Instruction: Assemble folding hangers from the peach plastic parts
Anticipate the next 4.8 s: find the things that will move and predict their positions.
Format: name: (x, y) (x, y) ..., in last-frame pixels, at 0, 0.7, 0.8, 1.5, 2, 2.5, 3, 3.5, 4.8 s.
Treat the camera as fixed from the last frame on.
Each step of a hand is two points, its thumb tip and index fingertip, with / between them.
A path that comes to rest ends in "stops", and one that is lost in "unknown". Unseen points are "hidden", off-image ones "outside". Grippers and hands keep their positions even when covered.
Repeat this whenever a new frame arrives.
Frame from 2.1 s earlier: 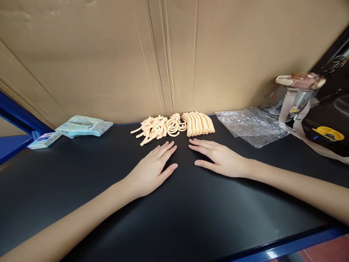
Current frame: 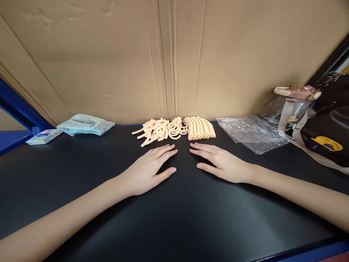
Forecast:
flat peach notched hanger extension: hidden hidden (151, 139) (189, 170) (186, 178) stops
flat peach notched hanger extension: hidden hidden hidden hidden hidden hidden hidden (155, 134) (178, 164)
left hand: (176, 168)/(178, 151) (153, 141)/(151, 142) (153, 142)/(151, 144) (175, 172)/(176, 174) (171, 181)/(170, 185) (167, 157)/(164, 164) (160, 136)/(155, 133) (160, 133)/(156, 136) (163, 168)/(164, 171)
right hand: (197, 166)/(189, 151) (197, 166)/(188, 152) (198, 166)/(189, 152) (198, 166)/(189, 153) (204, 156)/(190, 152) (205, 157)/(191, 151) (201, 157)/(191, 153) stops

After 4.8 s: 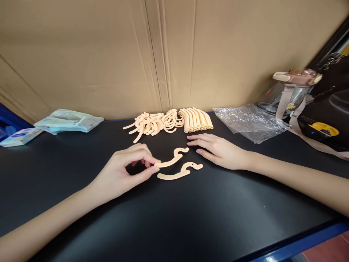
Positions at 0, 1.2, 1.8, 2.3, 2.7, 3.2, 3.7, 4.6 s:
flat peach notched hanger extension: (174, 159) (181, 170) stops
peach hanger hook: hidden hidden hidden hidden (177, 123) (178, 128) (186, 148) (186, 158)
left hand: (157, 165)/(159, 168) (157, 170)/(165, 170) (152, 161)/(151, 165) stops
right hand: (197, 151)/(187, 146) (198, 151)/(187, 146) (198, 151)/(188, 146) (181, 119)/(183, 121) (178, 121)/(181, 125) (179, 127)/(184, 130) (192, 147)/(192, 148) (196, 150)/(188, 151)

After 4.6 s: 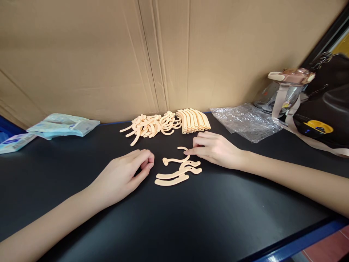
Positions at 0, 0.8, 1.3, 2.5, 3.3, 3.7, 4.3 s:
flat peach notched hanger extension: (181, 178) (181, 178) (181, 178) (181, 178) (181, 178) (181, 178) (182, 187)
flat peach notched hanger extension: (179, 172) (179, 172) (179, 172) (179, 172) (179, 172) (179, 172) (181, 181)
peach hanger hook: (184, 160) (184, 160) (184, 160) (184, 160) (184, 160) (184, 160) (190, 170)
long curved peach hanger arm: hidden hidden (206, 119) (206, 118) (209, 119) (216, 130) (202, 151)
long curved peach hanger arm: hidden hidden hidden (207, 119) (212, 118) (218, 128) (205, 148)
left hand: (150, 165)/(148, 169) (150, 164)/(147, 170) (150, 164)/(147, 169) (150, 163)/(148, 169) (151, 164)/(148, 169) (151, 164)/(149, 169) (165, 191)/(179, 181)
right hand: (194, 152)/(186, 153) (214, 122)/(204, 122) (214, 122)/(208, 126) (212, 122)/(210, 125) (215, 123)/(214, 129) (212, 135)/(225, 144) (210, 164)/(217, 179)

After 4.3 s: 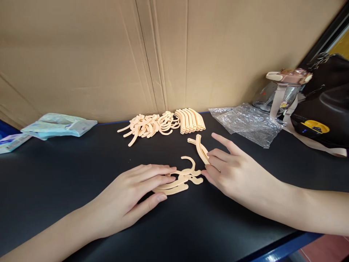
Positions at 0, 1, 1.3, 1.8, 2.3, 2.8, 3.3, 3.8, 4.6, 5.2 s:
flat peach notched hanger extension: (181, 188) (181, 197) stops
flat peach notched hanger extension: (179, 182) (171, 192) stops
peach hanger hook: (189, 171) (169, 191) stops
long curved peach hanger arm: (201, 151) (174, 162) (171, 168) (176, 159) (180, 163) (180, 170) (175, 161) (173, 156) (171, 153) (172, 153)
long curved peach hanger arm: (203, 148) (177, 156) (173, 161) (172, 152) (173, 152) (173, 152) (173, 152) (172, 152) (170, 149) (172, 149)
left hand: (163, 192)/(178, 182) (157, 169)/(164, 148) (152, 163)/(158, 159) (148, 161)/(153, 164) (145, 164)/(152, 167) (151, 164)/(160, 157) (154, 166)/(155, 162) (154, 164)/(158, 156) (152, 162)/(156, 155) (152, 162)/(154, 153)
right hand: (209, 165)/(215, 179) (194, 169)/(187, 172) (195, 170)/(187, 172) (191, 162)/(184, 157) (190, 169)/(184, 161) (195, 160)/(192, 158) (194, 167)/(198, 165) (195, 157)/(195, 155) (192, 153)/(193, 156) (193, 152)/(193, 149)

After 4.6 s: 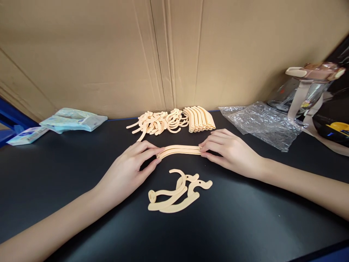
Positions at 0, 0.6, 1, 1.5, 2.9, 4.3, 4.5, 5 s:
peach hanger hook: (177, 191) (177, 191) (177, 191) (177, 191) (182, 179) (216, 142) (213, 144) (213, 146)
long curved peach hanger arm: (179, 151) (181, 151) (180, 150) (181, 150) (180, 150) (180, 152) (179, 153) (170, 157)
left hand: (161, 160)/(165, 152) (161, 160)/(163, 151) (162, 157)/(161, 153) (161, 157)/(161, 154) (169, 186)/(165, 185) (161, 160)/(158, 161) (160, 159)/(158, 159) (153, 144)/(153, 142)
right hand: (202, 153)/(203, 155) (203, 151)/(202, 149) (203, 151)/(202, 150) (203, 151)/(202, 148) (202, 154)/(199, 153) (209, 133)/(205, 131) (208, 134)/(206, 134) (206, 138)/(211, 140)

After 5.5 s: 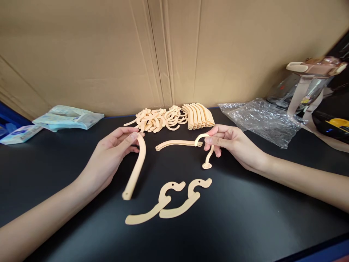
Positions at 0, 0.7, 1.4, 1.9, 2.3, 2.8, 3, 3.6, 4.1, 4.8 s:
peach hanger hook: (212, 147) (210, 150) (211, 153) (210, 152) (203, 158) (191, 151) (187, 150) (191, 150) (195, 141) (195, 147)
long curved peach hanger arm: (137, 166) (158, 193) (156, 196) (156, 196) (156, 196) (156, 196) (156, 196) (156, 196) (156, 196) (158, 176)
left hand: (143, 132)/(141, 133) (176, 152)/(171, 154) (161, 147)/(152, 170) (167, 154)/(171, 161) (179, 166)/(190, 163) (173, 155)/(179, 153) (172, 153)/(176, 151) (174, 154)/(177, 153) (158, 145)/(155, 167) (172, 173)/(169, 176)
right hand: (204, 139)/(208, 141) (201, 147)/(206, 146) (201, 145)/(196, 145) (200, 142)/(197, 142) (195, 152)/(198, 149) (190, 176)/(181, 162) (190, 178)/(183, 169) (195, 162)/(186, 156) (197, 162)/(190, 145) (195, 149)/(191, 152)

